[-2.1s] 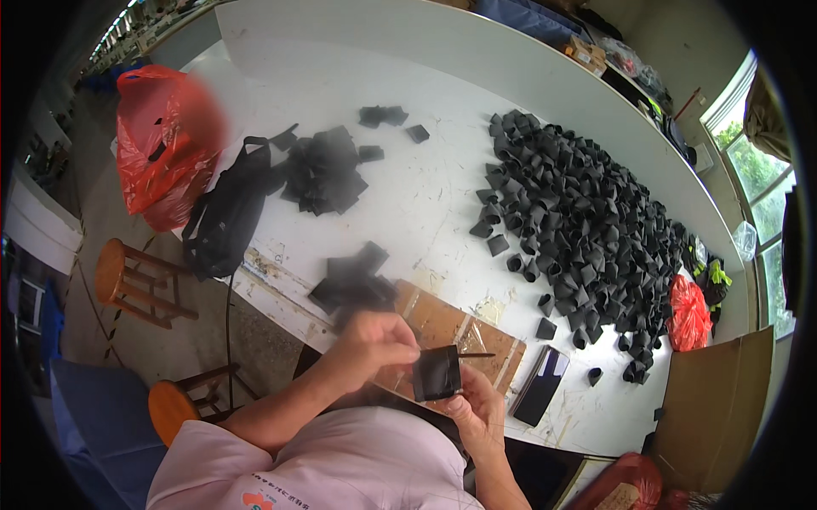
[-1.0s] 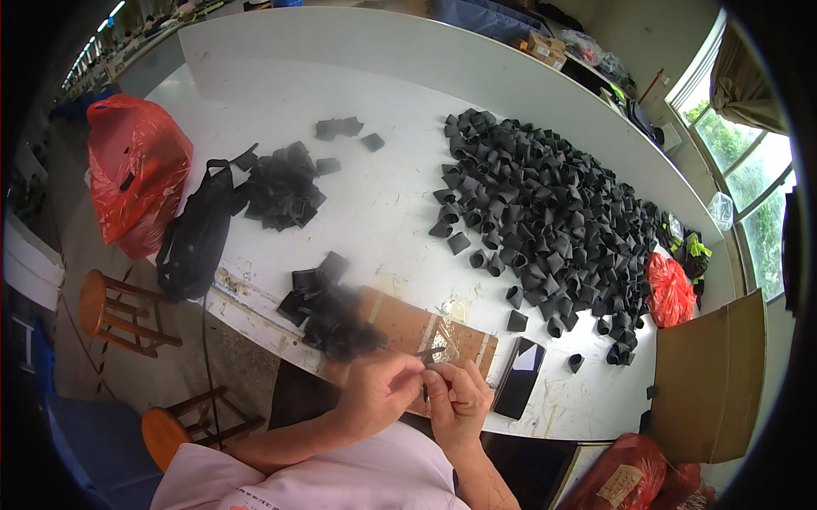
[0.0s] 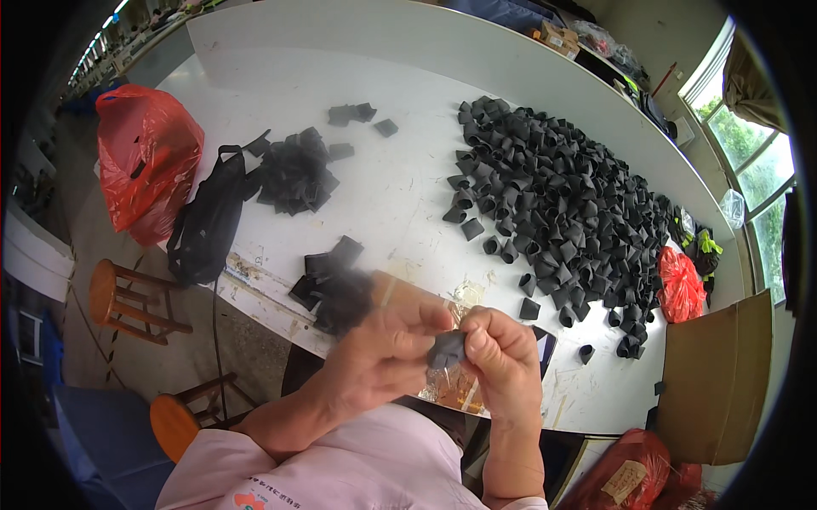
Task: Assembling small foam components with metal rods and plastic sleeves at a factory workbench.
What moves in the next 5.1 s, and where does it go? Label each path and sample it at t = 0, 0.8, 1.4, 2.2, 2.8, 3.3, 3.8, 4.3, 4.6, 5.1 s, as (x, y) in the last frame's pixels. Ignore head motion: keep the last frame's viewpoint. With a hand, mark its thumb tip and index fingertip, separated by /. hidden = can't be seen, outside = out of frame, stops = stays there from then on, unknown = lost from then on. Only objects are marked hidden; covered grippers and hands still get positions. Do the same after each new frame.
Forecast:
black fabric sleeve: (447, 349) (435, 329) (434, 326) (431, 327) (458, 333) hidden hidden hidden hidden hidden
black fabric sleeve: (346, 252) (346, 252) (346, 252) (346, 252) (346, 252) (358, 249) (427, 348) (431, 350) (437, 354) (433, 359)
left hand: (427, 339)/(442, 324) (425, 320)/(437, 307) (422, 320)/(429, 308) (408, 325)/(413, 321) (448, 331)/(449, 323) (354, 247)/(348, 240) (413, 333)/(416, 328) (425, 346)/(425, 346) (426, 356)/(429, 353) (421, 357)/(424, 345)
right hand: (468, 332)/(456, 335) (454, 315)/(443, 334) (438, 345)/(456, 328) (448, 338)/(453, 329) (456, 340)/(460, 334) (460, 351)/(449, 360) (424, 357)/(437, 369) (429, 369)/(444, 370) (437, 364)/(446, 359) (448, 360)/(441, 353)

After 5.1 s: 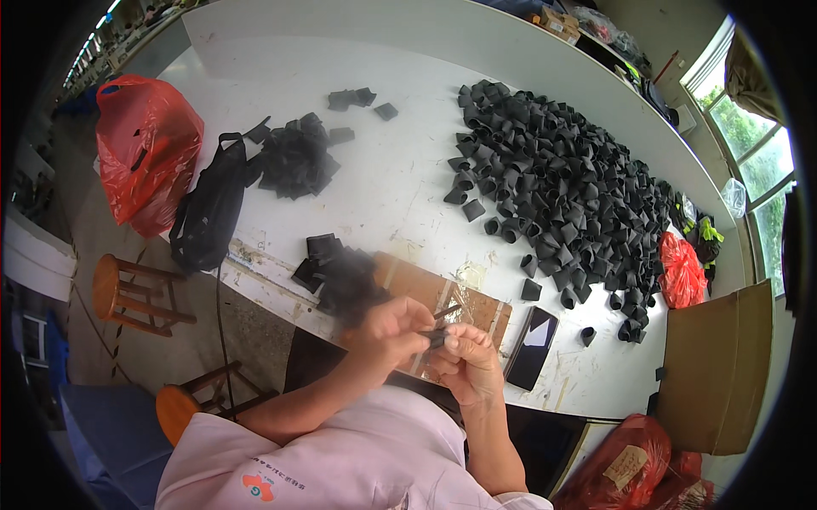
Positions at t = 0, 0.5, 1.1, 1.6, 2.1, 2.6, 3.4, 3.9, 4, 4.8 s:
black fabric sleeve: (434, 338) (440, 321) (434, 304) (439, 308) (444, 310) (464, 316) hidden hidden hidden hidden
black fabric sleeve: hidden hidden hidden hidden hidden hidden (374, 299) (425, 335) (423, 333) (434, 335)
left hand: (422, 336)/(426, 324) (427, 302)/(436, 293) (412, 285)/(418, 289) (437, 311)/(439, 287) (437, 313)/(436, 307) (456, 313)/(462, 304) (363, 279)/(364, 276) (415, 318)/(413, 320) (415, 317)/(413, 320) (426, 336)/(431, 322)
right hand: (449, 339)/(443, 332) (456, 302)/(442, 312) (435, 325)/(459, 303) (461, 324)/(464, 311) (449, 318)/(449, 310) (460, 315)/(467, 319) (411, 343)/(420, 336) (436, 348)/(440, 341) (430, 350)/(437, 340) (449, 332)/(450, 337)

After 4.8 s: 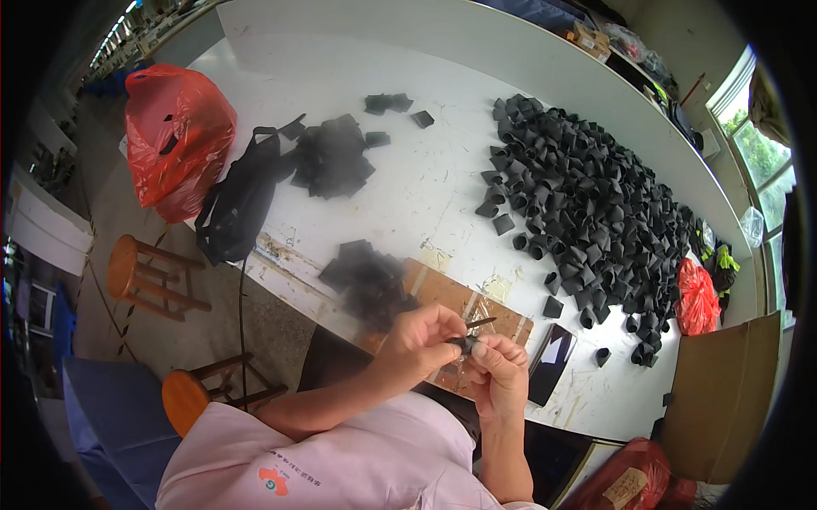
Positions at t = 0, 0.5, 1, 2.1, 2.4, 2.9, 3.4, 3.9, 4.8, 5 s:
black fabric sleeve: (463, 346) (475, 329) (471, 327) (481, 324) (478, 322) (484, 318) hidden hidden hidden hidden
black fabric sleeve: hidden hidden hidden hidden hidden hidden hidden (436, 340) (472, 344) (464, 341)
left hand: (456, 346)/(463, 333) (461, 318)/(475, 309) (461, 315)/(471, 304) (483, 323)/(489, 313) (472, 321)/(474, 316) (427, 286)/(426, 277) (351, 241)/(349, 237) (437, 322)/(438, 319) (463, 354)/(463, 351) (455, 350)/(456, 347)
right hand: (478, 344)/(479, 349) (496, 316)/(481, 327) (489, 310)/(476, 332) (486, 336)/(490, 324) (482, 331)/(484, 318) (515, 324)/(516, 332) (438, 357)/(438, 359) (442, 341)/(449, 335) (478, 344)/(470, 340) (476, 350)/(484, 344)

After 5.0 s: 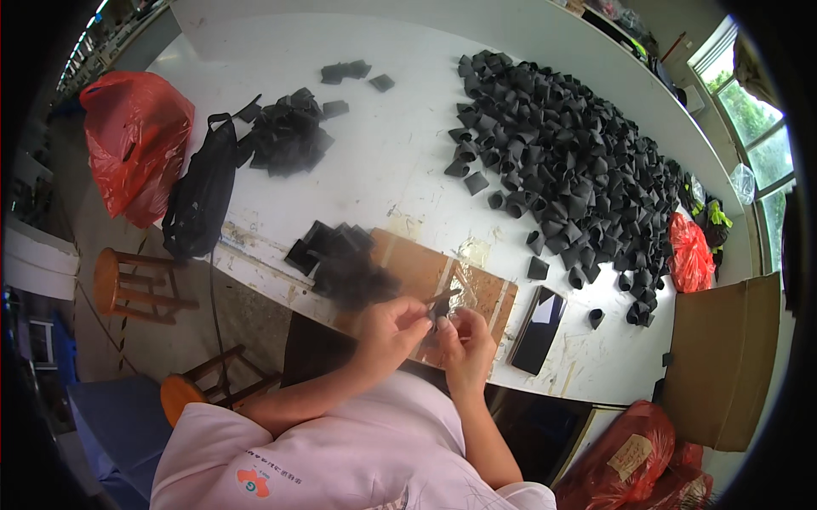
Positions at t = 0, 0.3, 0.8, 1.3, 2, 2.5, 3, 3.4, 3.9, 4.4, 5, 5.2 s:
black fabric sleeve: (438, 312) (431, 315) (430, 323) (439, 306) (437, 294) (435, 293) (449, 296) (575, 171) hidden hidden hidden hidden
left hand: (428, 323)/(429, 320) (424, 323)/(425, 317) (411, 311)/(416, 302) (425, 290)/(434, 275) (401, 281)/(412, 276) (415, 279)/(417, 275) (441, 295)/(443, 284) (398, 294)/(393, 272) (411, 312)/(412, 299) (427, 325)/(422, 321) (426, 317)/(422, 315) (423, 320)/(418, 321)
right hand: (451, 321)/(460, 314) (428, 327)/(436, 318) (449, 319)/(442, 333) (452, 289)/(442, 298) (430, 316)/(448, 293) (441, 306)/(448, 290) (450, 305)/(453, 295) (526, 252)/(495, 258) (420, 331)/(432, 332) (429, 334)/(440, 343) (425, 332)/(436, 312) (423, 335)/(432, 337)

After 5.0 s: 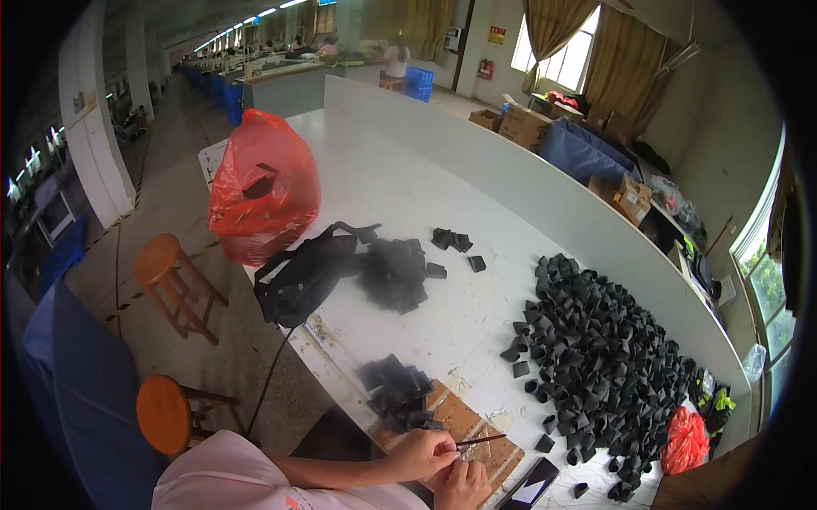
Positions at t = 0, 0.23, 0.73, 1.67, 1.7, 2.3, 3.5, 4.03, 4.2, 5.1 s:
black fabric sleeve: (457, 456) (460, 458) (466, 461) (471, 460) (470, 461) (487, 439) (483, 439) hidden hidden hidden
left hand: (455, 455)/(451, 453) (451, 457)/(446, 457) (456, 453)/(454, 457) (457, 457)/(463, 450) (458, 458)/(465, 450) (475, 429)/(486, 424) (474, 431)/(481, 419) (426, 445)/(427, 434) (435, 440)/(436, 433) (460, 467)/(461, 467)
right hand: (448, 466)/(463, 454) (447, 467)/(453, 470) (461, 465)/(469, 468) (467, 462)/(470, 463) (469, 463)/(471, 464) (505, 432)/(490, 439) (487, 454)/(493, 446) (474, 456)/(463, 463) (450, 467)/(445, 472) (480, 468)/(476, 468)

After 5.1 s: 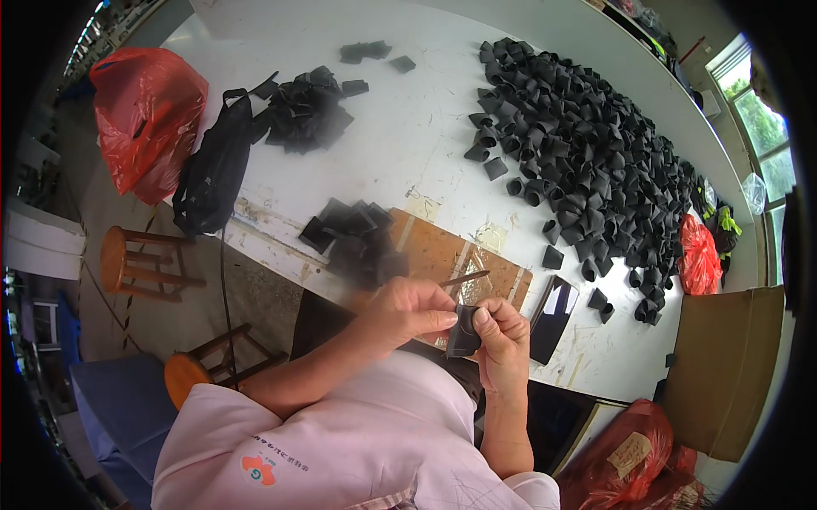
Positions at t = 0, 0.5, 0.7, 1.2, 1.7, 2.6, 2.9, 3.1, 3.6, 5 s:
black fabric sleeve: (463, 331) (461, 312) (452, 305) (458, 307) (464, 289) (460, 273) (457, 273) (459, 272) (461, 278) (468, 279)
left hand: (452, 319)/(455, 316) (454, 314)/(450, 315) (447, 303)/(446, 305) (441, 302)/(446, 288) (452, 267)/(462, 257) (442, 252)/(443, 252) (432, 256)/(435, 260) (439, 262)/(443, 254) (450, 274)/(450, 270) (451, 276)/(452, 266)
right hand: (479, 312)/(474, 313) (457, 323)/(468, 313) (458, 313)/(462, 308) (481, 305)/(470, 318) (482, 269)/(467, 286) (451, 298)/(480, 276) (469, 284)/(475, 279) (467, 286)/(478, 283) (467, 286)/(470, 268) (486, 295)/(489, 276)

